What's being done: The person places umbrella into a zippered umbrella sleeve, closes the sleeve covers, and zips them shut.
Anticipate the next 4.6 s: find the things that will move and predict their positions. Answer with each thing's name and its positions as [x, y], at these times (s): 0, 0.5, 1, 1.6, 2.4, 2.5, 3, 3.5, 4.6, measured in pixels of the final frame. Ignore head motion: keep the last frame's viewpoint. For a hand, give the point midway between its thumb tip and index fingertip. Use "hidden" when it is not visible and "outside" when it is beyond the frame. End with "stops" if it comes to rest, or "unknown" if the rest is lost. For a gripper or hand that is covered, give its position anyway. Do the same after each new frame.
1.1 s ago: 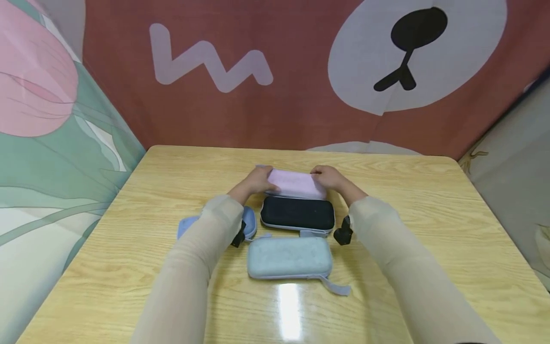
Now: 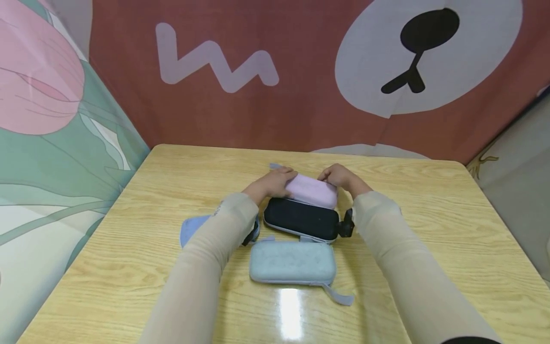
pink zippered umbrella case: [306, 189] [306, 190] [305, 190] [301, 189] [295, 184] [295, 183] [293, 182] [295, 181] [302, 179]
right hand: [325, 181] [330, 181] [333, 182] [338, 187] [334, 191] [333, 191] [331, 195] [332, 188] [332, 182]

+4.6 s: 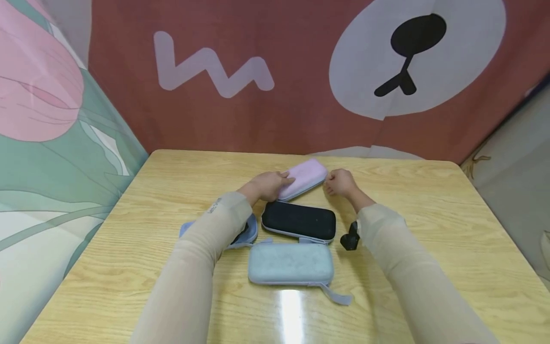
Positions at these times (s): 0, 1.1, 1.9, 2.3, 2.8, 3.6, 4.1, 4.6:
pink zippered umbrella case: [299, 181] [299, 176] [296, 176] [289, 178] [287, 181] [282, 186] [281, 186] hidden
left hand: [289, 186] [299, 185] [310, 191] [307, 191] [302, 191] [289, 187] [289, 187] unknown
right hand: [329, 184] [312, 196] [321, 196] [320, 192] [319, 191] [320, 191] [320, 196] unknown

